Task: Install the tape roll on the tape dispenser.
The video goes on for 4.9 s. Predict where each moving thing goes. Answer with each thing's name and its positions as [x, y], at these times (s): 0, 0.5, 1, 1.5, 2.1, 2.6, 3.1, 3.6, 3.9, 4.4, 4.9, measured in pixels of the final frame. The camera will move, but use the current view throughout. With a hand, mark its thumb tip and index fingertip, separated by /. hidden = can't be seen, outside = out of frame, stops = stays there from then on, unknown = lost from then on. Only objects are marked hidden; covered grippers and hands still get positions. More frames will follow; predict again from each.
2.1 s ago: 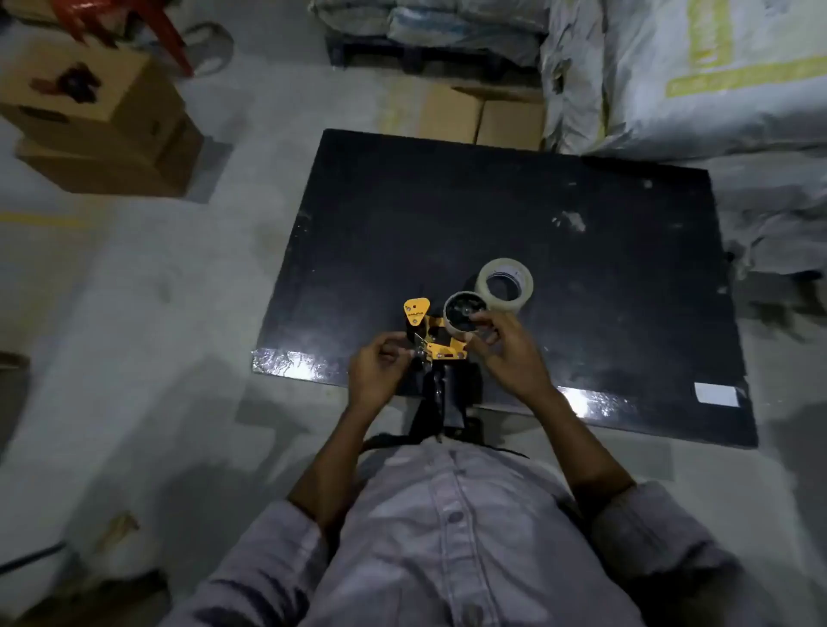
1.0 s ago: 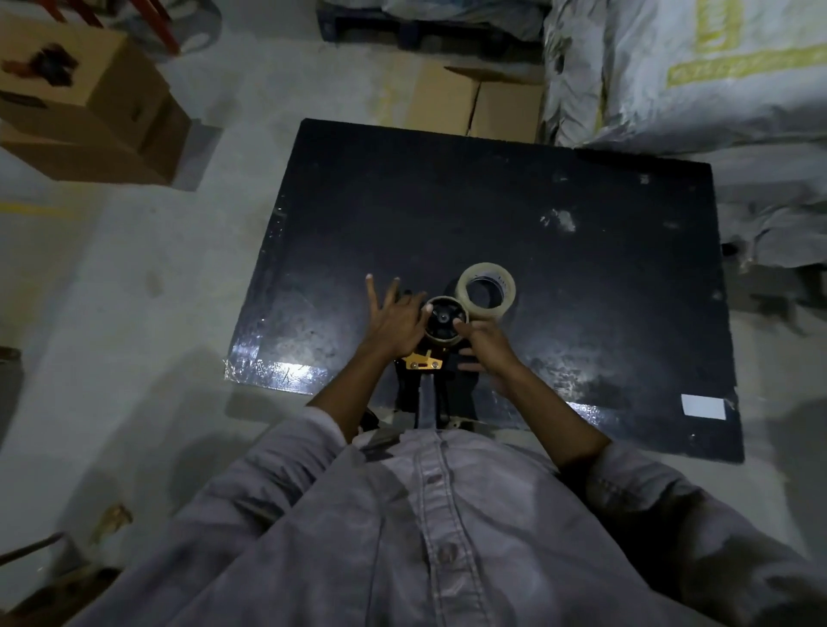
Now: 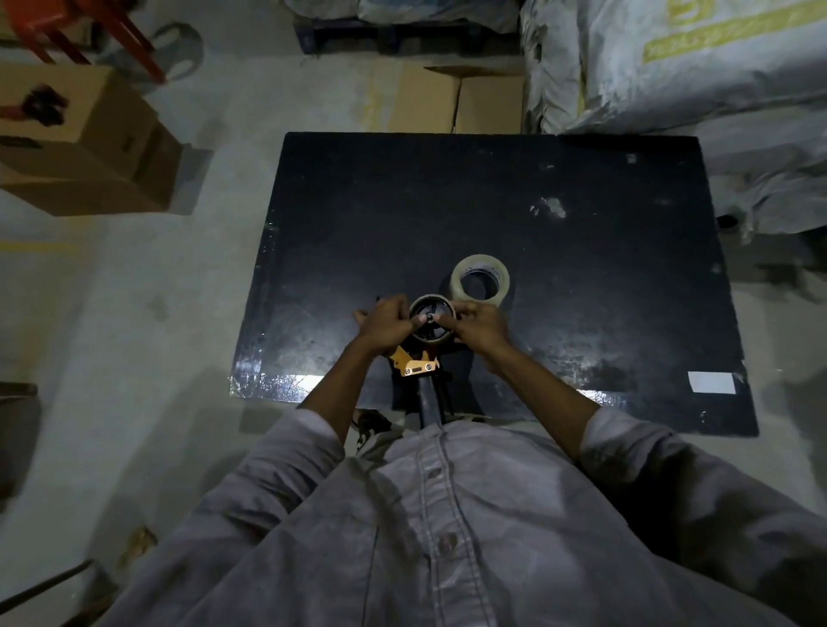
empty cardboard tape core: [432, 318] [429, 316] [427, 312] [425, 313] [430, 315] [437, 315] [439, 314] [441, 319] [436, 318] [503, 337] [511, 355]
left hand: [426, 309]/[405, 316] [422, 309]/[403, 313] [423, 307]/[403, 309] [424, 309]/[403, 310] [422, 314]/[404, 315] [426, 325]/[410, 318] [427, 320]/[411, 318] [431, 326]/[412, 325] [423, 313]/[410, 316] [479, 348]/[479, 331] [464, 354]/[471, 332]
right hand: [433, 316]/[442, 309] [434, 310]/[445, 305] [433, 310]/[446, 306] [431, 310]/[450, 304] [437, 315]/[454, 303] [444, 317]/[461, 304] [442, 313]/[461, 303] [447, 313]/[463, 304] [456, 298]/[459, 303] [521, 306]/[519, 316] [511, 309]/[519, 312]

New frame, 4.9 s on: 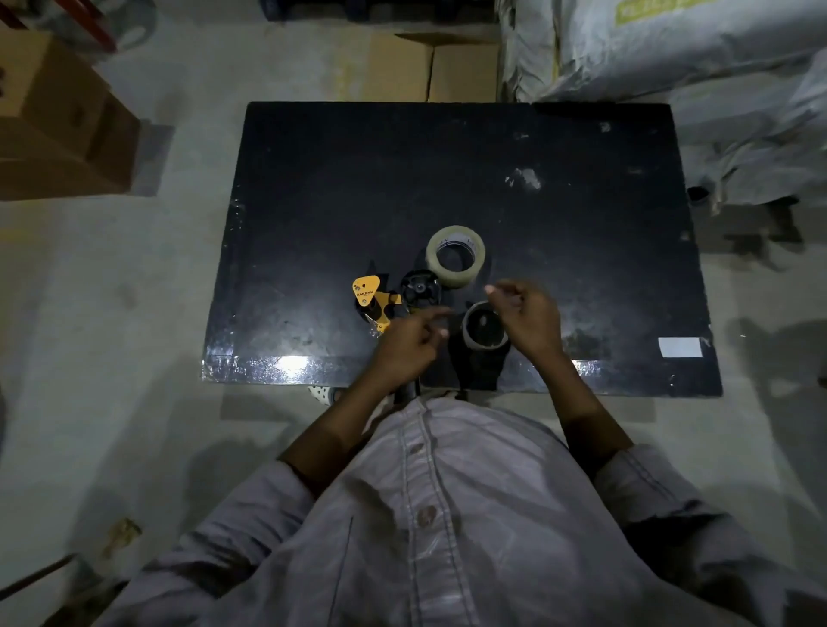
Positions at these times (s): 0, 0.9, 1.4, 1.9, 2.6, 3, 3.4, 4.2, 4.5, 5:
full roll of clear tape: [455, 255] [455, 255] [455, 255] [453, 254] [439, 256] [425, 282] [421, 288] stops
left hand: [441, 328]/[448, 306] [367, 320]/[370, 313] [363, 325]/[368, 323] [382, 291]/[376, 279] [388, 275]/[382, 266] [407, 308]/[399, 271] [403, 311]/[395, 283] [403, 279]/[395, 267] [406, 280]/[399, 268] [402, 289]/[391, 279]
right hand: [487, 281]/[495, 285] [387, 330]/[397, 321] [390, 330]/[401, 322] [449, 278]/[461, 226] [431, 284]/[448, 213] [425, 313]/[425, 240] [425, 319]/[414, 249] [434, 324]/[414, 252] [431, 324]/[413, 253] [433, 328]/[408, 258]

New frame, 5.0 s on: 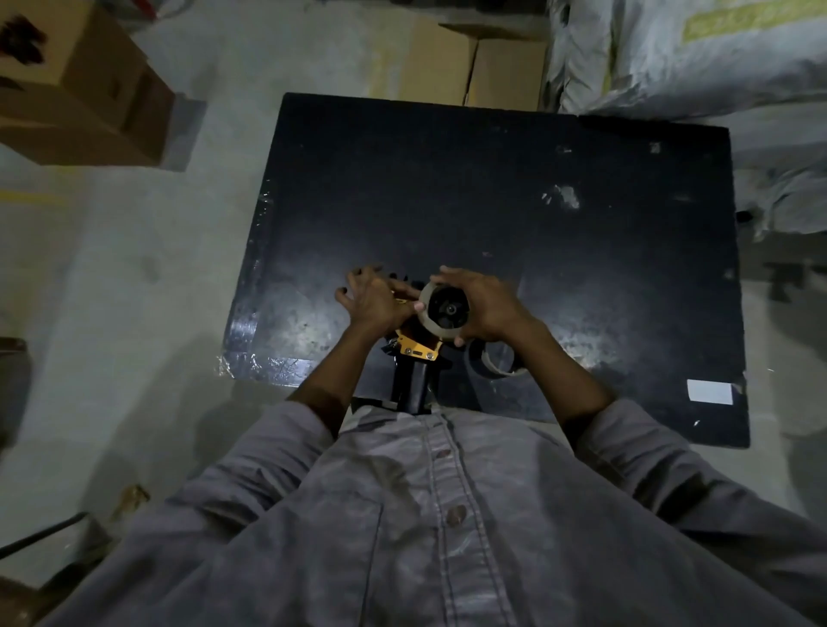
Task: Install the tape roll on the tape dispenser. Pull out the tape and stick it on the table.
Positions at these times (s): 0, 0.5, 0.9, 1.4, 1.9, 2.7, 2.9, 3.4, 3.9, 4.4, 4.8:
full roll of clear tape: [445, 308] [448, 313] [448, 311] [448, 308] [449, 308] [450, 308] [449, 309] [451, 309] [442, 311] [441, 308] [428, 306]
left hand: [425, 302]/[415, 291] [428, 308]/[417, 297] [426, 307]/[415, 298] [418, 318]/[400, 318] [429, 319]/[420, 306] [422, 317]/[410, 307] [428, 320]/[415, 308] [422, 319]/[413, 315] [417, 322]/[405, 316] [413, 319]/[402, 314] [411, 332]/[403, 325]
right hand: [454, 348]/[435, 272] [458, 350]/[436, 276] [452, 347]/[439, 275] [444, 341]/[451, 272] [452, 333]/[450, 292] [460, 332]/[449, 294] [460, 332]/[448, 294] [460, 330]/[446, 293] [470, 332]/[479, 309] [403, 367]/[406, 372] [427, 339]/[429, 378]

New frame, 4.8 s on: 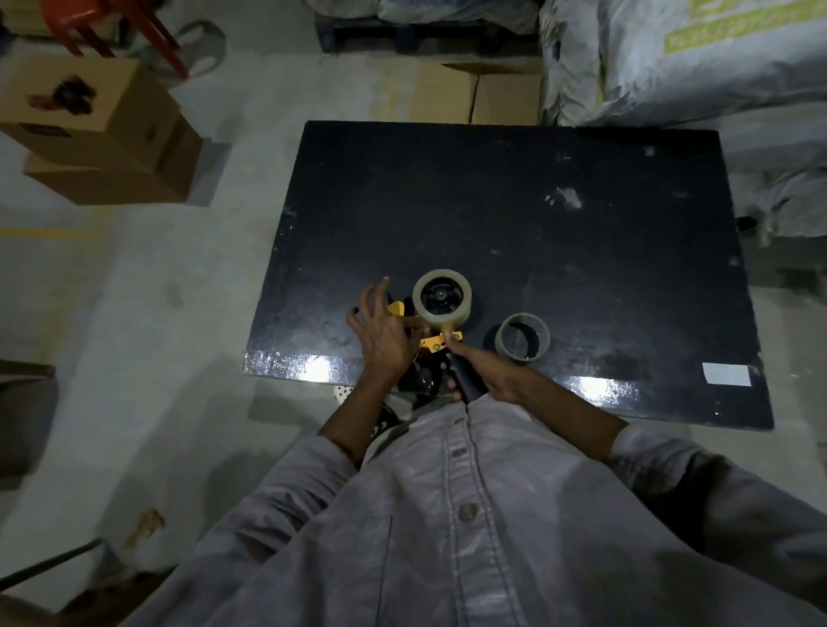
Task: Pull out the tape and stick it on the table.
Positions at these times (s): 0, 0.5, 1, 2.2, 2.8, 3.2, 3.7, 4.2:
yellow and black tape dispenser: [432, 332] [427, 337] [421, 336] [406, 315] [405, 315] [403, 321] stops
full roll of clear tape: [442, 299] [434, 301] [430, 297] [403, 276] [401, 277] [397, 282] stops
left hand: [426, 327]/[418, 321] [422, 336]/[418, 334] [403, 346]/[401, 347] [386, 338]/[385, 333] [390, 357]/[387, 346] [383, 365]/[384, 362] [387, 368]/[387, 363] [395, 367]/[393, 362]
right hand: [442, 329]/[446, 368] [443, 327]/[444, 356] [442, 323]/[441, 344] [424, 288]/[443, 328] [424, 289]/[442, 325] [415, 329]/[438, 297] [408, 348]/[429, 294] [394, 344]/[412, 292]

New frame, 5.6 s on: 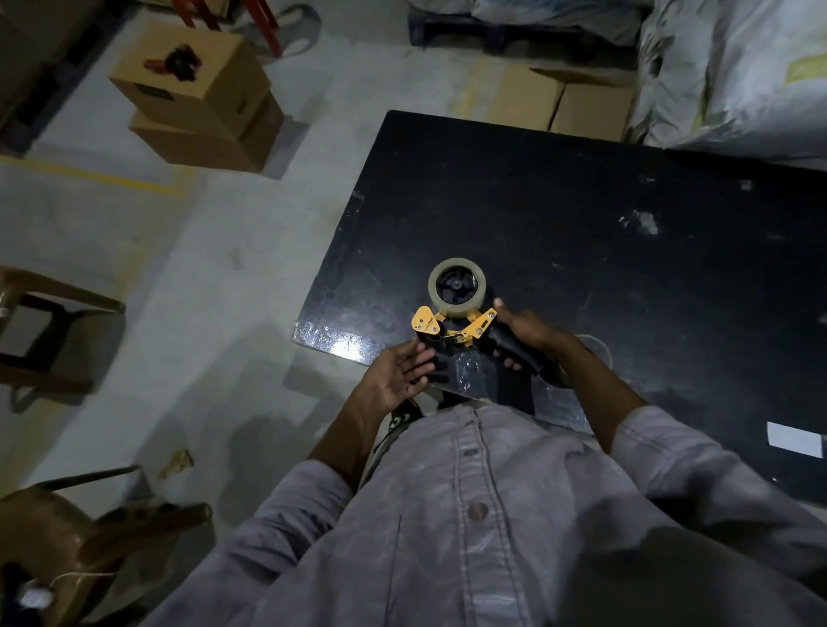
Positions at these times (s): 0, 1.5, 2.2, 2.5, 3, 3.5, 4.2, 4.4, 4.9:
yellow and black tape dispenser: [459, 326] [484, 331] [503, 332] [504, 335] [489, 356] [487, 346] [505, 362] [514, 364] [513, 367]
full roll of clear tape: [456, 286] [497, 286] [518, 287] [523, 295] [496, 333] [503, 316] [525, 340] [529, 345] [527, 349]
left hand: [418, 336]/[425, 346] [430, 337]/[428, 344] [356, 311]/[351, 317] [353, 300]/[348, 308] [382, 260]/[373, 268] [419, 245]/[412, 249] [486, 255]/[476, 255] [493, 262]/[484, 263] [484, 267]/[477, 254]
right hand: [495, 295]/[496, 342] [511, 322]/[504, 368] [534, 325]/[528, 367] [534, 334]/[531, 369] [502, 378]/[501, 367] [501, 359]/[495, 392] [512, 376]/[514, 385] [516, 379]/[527, 388] [515, 381]/[523, 389]

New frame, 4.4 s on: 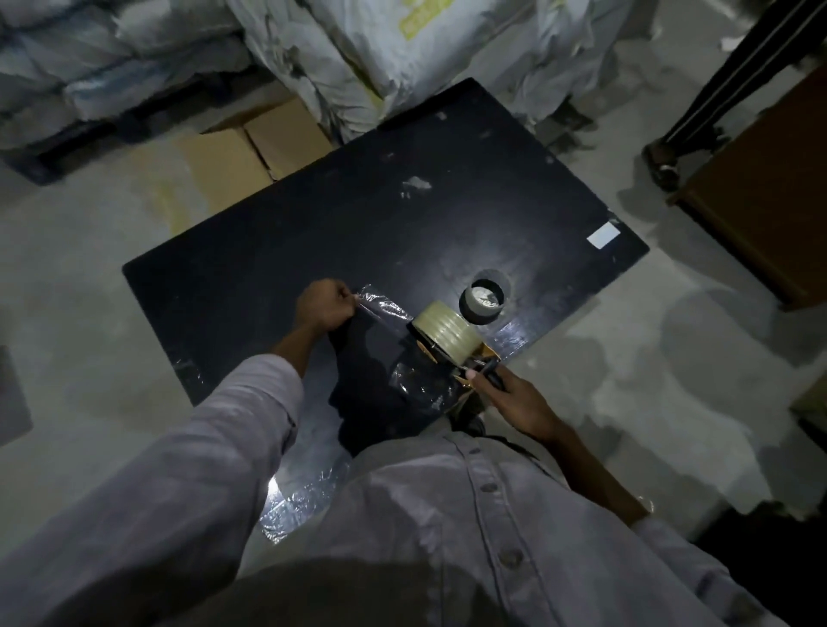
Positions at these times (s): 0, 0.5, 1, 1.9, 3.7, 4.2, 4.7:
yellow and black tape dispenser: [452, 354] [453, 356] [454, 357] [453, 359] [525, 416] [552, 439] [543, 381]
full roll of clear tape: [447, 332] [447, 336] [447, 336] [445, 337] [530, 395] [555, 422] [543, 361]
left hand: [353, 301]/[347, 308] [348, 310]/[331, 307] [386, 350]/[390, 306] [398, 330]/[389, 300] [400, 333]/[390, 302] [398, 334]/[390, 305] [408, 343]/[382, 311]
right hand: [470, 363]/[472, 359] [469, 365]/[470, 362] [468, 366]/[469, 366] [472, 367]/[473, 368] [555, 430]/[553, 457] [572, 458]/[571, 483] [565, 394]/[567, 414]

